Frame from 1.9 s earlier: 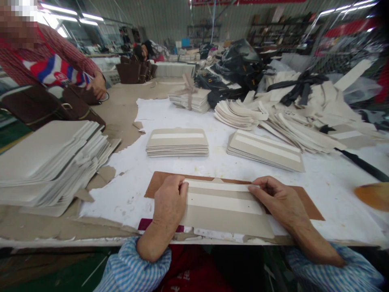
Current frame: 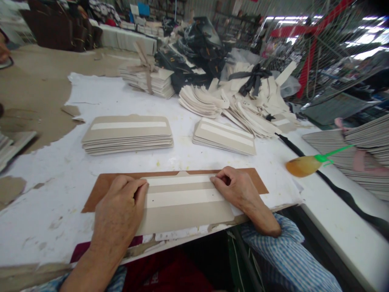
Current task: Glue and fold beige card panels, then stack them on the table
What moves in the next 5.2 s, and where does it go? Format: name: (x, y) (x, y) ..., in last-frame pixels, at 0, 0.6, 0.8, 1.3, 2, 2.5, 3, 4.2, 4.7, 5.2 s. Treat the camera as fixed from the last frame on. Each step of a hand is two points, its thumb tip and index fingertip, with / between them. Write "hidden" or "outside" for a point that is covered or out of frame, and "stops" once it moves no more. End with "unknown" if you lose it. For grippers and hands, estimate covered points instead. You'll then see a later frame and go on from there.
beige card panel: (184, 203) (184, 203) (184, 203) (184, 203) (183, 203) (180, 205) (217, 128) (227, 135) stops
narrow white strip: (181, 180) (184, 181) (184, 181) (184, 181) (182, 184) (178, 183) (226, 101) (228, 126) stops
beige card panel: (129, 127) (129, 127) (129, 127) (129, 127) (129, 127) (129, 127) (129, 127) (116, 130) (126, 130) (132, 130)
left hand: (144, 184)/(145, 184) (163, 195)/(162, 186) (168, 198)/(167, 187) (168, 195)/(162, 188) (142, 213)/(141, 194) (128, 212)/(120, 188) (143, 212)/(121, 167) (158, 212)/(163, 190) (161, 214)/(168, 194) (163, 220)/(172, 205)
right hand: (213, 178)/(218, 184) (231, 178)/(223, 181) (214, 185)/(207, 182) (208, 186)/(204, 183) (218, 204)/(217, 188) (220, 199)/(225, 176) (263, 138)/(261, 120) (147, 141)/(146, 137) (152, 141)/(150, 140) (155, 136)/(154, 140)

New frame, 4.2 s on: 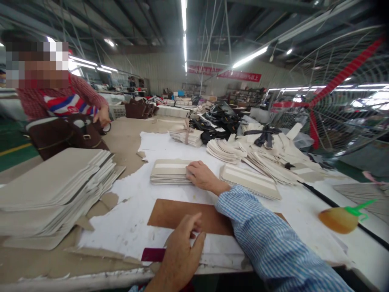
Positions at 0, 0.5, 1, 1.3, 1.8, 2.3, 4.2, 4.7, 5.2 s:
beige card panel: (172, 167) (173, 168) (176, 167) (174, 166) (204, 218) (211, 235) stops
glue bottle with green nozzle: (339, 220) (339, 220) (339, 220) (339, 220) (339, 220) (339, 220) (346, 204) (310, 196) (271, 208)
left hand: (199, 234)/(202, 216) (201, 237)/(205, 220) (202, 242)/(209, 230) (203, 241)/(210, 232) (198, 257)/(208, 253) (207, 259)/(214, 252) unknown
right hand: (188, 176)/(187, 173) (190, 177)/(189, 176) (193, 173)/(192, 176) (192, 168)/(188, 170) (239, 220)/(225, 215) (239, 264)/(226, 253) (329, 197)/(335, 196) (347, 195)/(309, 193) (272, 211)/(273, 202)

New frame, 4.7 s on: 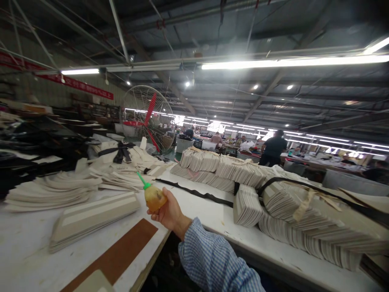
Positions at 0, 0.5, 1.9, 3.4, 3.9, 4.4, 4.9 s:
glue bottle with green nozzle: (154, 198) (114, 246) outside outside outside (67, 281) (105, 254)
right hand: (163, 187)/(151, 197) (113, 252)/(124, 231) outside outside outside outside/(59, 283) (101, 267)/(98, 255)

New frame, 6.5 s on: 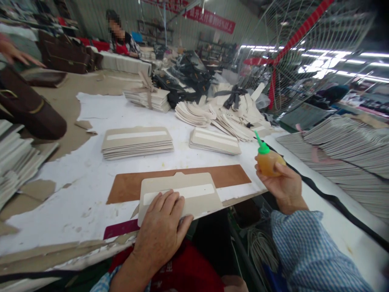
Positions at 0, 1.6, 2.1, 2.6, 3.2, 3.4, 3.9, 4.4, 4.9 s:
narrow white strip: hidden hidden (237, 137) (244, 147) (188, 202) (184, 199) (183, 183) stops
right hand: (269, 163)/(264, 156) (237, 140)/(240, 137) (239, 138)/(243, 137) (245, 142)/(241, 150) (219, 199)/(218, 209) (215, 197)/(213, 205) (209, 174)/(213, 179) (205, 176)/(209, 176) (204, 176)/(208, 177)

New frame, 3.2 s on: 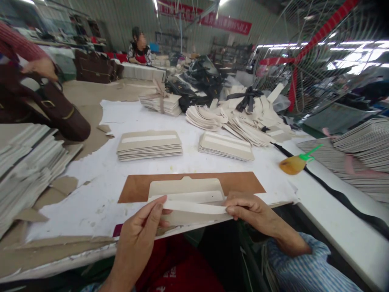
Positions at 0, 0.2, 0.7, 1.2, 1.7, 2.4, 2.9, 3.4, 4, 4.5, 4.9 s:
narrow white strip: (194, 208) (190, 204) (190, 187) (188, 186) (189, 186) (186, 185) stops
left hand: (162, 204)/(164, 200) (156, 201)/(151, 193) (153, 190)/(156, 191) (153, 187)/(154, 183) (152, 188)/(149, 176) (154, 185)/(152, 179) (154, 183)/(152, 179) (154, 184)/(154, 188) (180, 199)/(174, 185) (184, 201)/(175, 190) (187, 205)/(181, 185)
right hand: (227, 207)/(226, 218) (223, 205)/(220, 213) (218, 180)/(222, 185) (213, 181)/(218, 181) (212, 181)/(217, 183) (214, 181)/(216, 181) (216, 181)/(218, 184) (215, 181)/(218, 188) (211, 185)/(206, 183) (193, 193)/(193, 189) (191, 195)/(190, 185)

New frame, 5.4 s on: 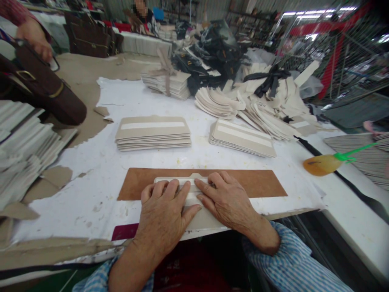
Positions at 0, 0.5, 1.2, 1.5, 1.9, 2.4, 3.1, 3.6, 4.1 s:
beige card panel: (194, 201) (194, 201) (198, 204) (197, 204) (197, 203) (207, 211) (211, 214) (199, 194) (203, 198)
narrow white strip: (193, 181) (193, 181) (195, 182) (195, 182) (196, 182) (204, 176) (196, 149) (191, 149) (199, 167)
left hand: (195, 204)/(189, 184) (196, 204)/(190, 185) (158, 200)/(158, 191) (161, 207)/(157, 191) (160, 206)/(155, 187) (155, 213)/(149, 183) (75, 245)/(105, 176) (106, 210)/(116, 162) (151, 203)/(156, 175)
right hand: (198, 196)/(195, 182) (198, 196)/(193, 181) (241, 189)/(235, 184) (235, 195)/(233, 182) (229, 195)/(233, 178) (249, 189)/(246, 169) (267, 195)/(262, 155) (255, 154)/(240, 147) (242, 175)/(240, 159)

